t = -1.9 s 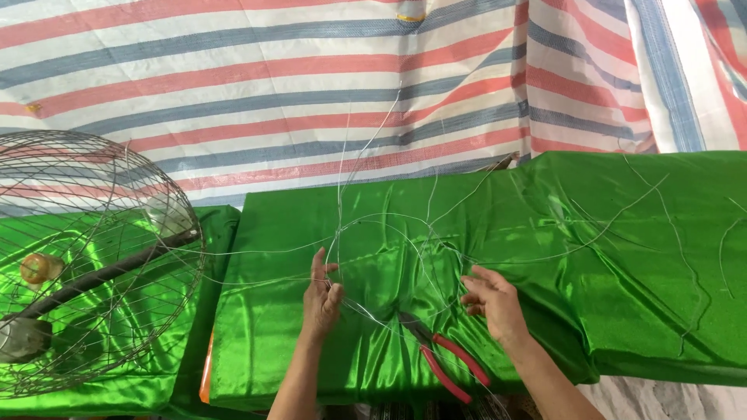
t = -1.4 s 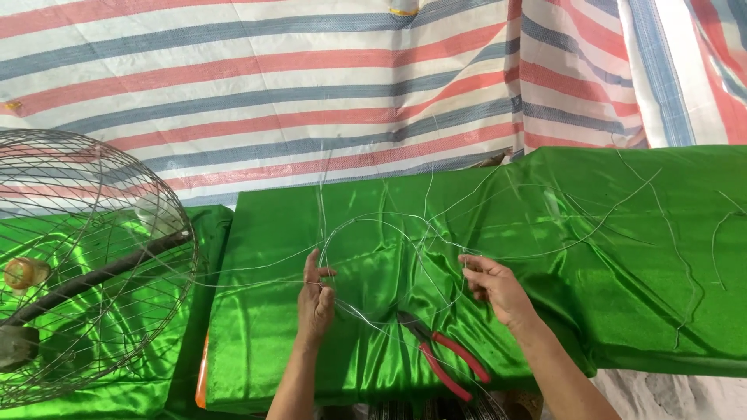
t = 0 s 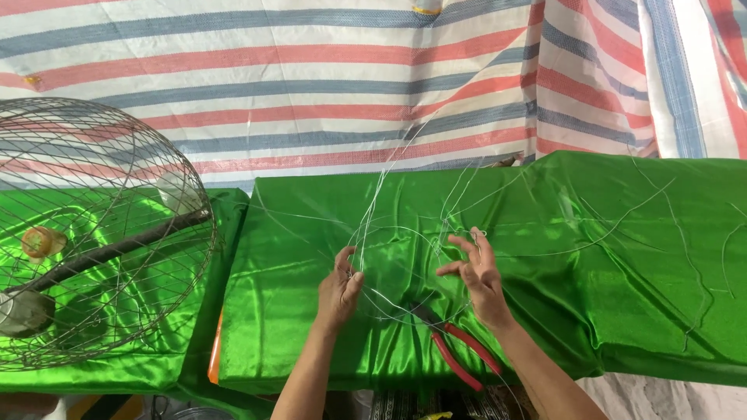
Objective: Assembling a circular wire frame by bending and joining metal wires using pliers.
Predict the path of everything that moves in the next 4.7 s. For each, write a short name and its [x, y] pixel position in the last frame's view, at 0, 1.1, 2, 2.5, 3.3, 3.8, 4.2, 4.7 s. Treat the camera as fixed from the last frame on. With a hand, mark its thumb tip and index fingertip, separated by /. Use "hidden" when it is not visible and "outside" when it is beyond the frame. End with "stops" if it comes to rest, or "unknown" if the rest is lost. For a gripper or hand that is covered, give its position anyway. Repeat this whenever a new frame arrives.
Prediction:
circular silver wire frame with loose ends: [413, 261] [393, 259] [401, 257] [399, 254] [397, 254] [398, 254] [405, 252] [404, 251]
left hand: [362, 274]/[355, 250] [327, 260]/[341, 265] [373, 294]/[350, 267] [364, 273]/[343, 264] [367, 288]/[344, 259] [366, 284]/[341, 256] [370, 288]/[345, 250] [358, 287]/[344, 248]
right hand: [466, 263]/[476, 229] [448, 271]/[455, 225] [468, 249]/[461, 229] [459, 261]/[461, 229] [448, 273]/[456, 231] [431, 299]/[460, 228] [435, 271]/[465, 232] [443, 267]/[458, 233]

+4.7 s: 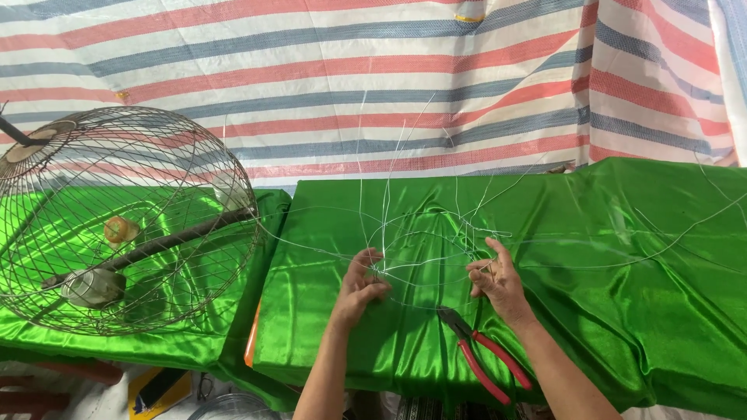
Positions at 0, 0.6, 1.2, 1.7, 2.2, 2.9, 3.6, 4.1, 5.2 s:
left hand: [384, 286]/[373, 248] [393, 289]/[380, 257] [400, 310]/[393, 294] [413, 315]/[396, 289] [427, 307]/[415, 282] [438, 297]/[438, 294] [437, 294]/[432, 298] [435, 296]/[421, 285] [445, 295]/[410, 272]
right hand: [471, 272]/[490, 238] [463, 278]/[481, 251] [468, 277]/[479, 254] [465, 280]/[477, 254] [461, 282]/[476, 256] [461, 287]/[473, 271] [466, 284]/[466, 277] [463, 287]/[476, 292] [404, 242]/[388, 211]

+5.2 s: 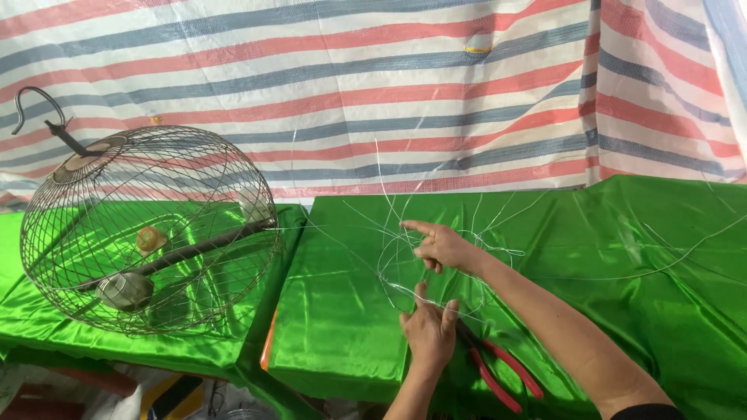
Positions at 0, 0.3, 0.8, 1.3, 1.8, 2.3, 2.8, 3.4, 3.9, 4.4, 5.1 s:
circular silver wire frame with loose ends: [438, 268] [444, 266] [445, 271] [445, 268] [446, 269] [450, 272] stops
left hand: [457, 305]/[423, 284] [462, 308]/[409, 278] [467, 308]/[405, 277] [468, 306]/[399, 275] [470, 305]/[398, 276] [473, 306]/[398, 277] [475, 311]/[399, 276] [475, 312]/[399, 276] [468, 307]/[399, 276] [458, 307]/[411, 277] [451, 306]/[422, 283]
right hand: [417, 252]/[402, 223] [440, 227]/[428, 209] [412, 255]/[414, 246] [410, 256]/[414, 258] [447, 237]/[453, 236] [473, 226]/[472, 237] [441, 245]/[442, 216] [446, 239]/[446, 229] [502, 194]/[482, 201] [503, 227]/[492, 232] [504, 306]/[502, 297]

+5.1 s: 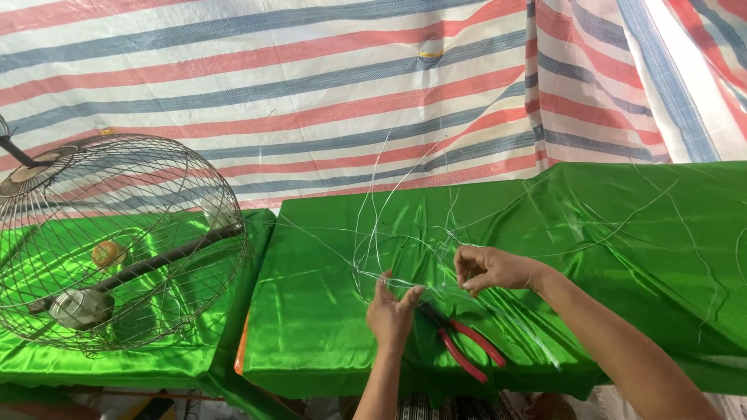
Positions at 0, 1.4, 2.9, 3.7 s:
circular silver wire frame with loose ends: [413, 264] [406, 263] [410, 275] [404, 279]
left hand: [417, 291]/[390, 274] [414, 296]/[413, 308] [408, 315]/[401, 318] [383, 305]/[384, 292]
right hand: [464, 286]/[462, 277] [430, 275]/[434, 267] [426, 297]/[436, 304] [433, 293]/[441, 300]

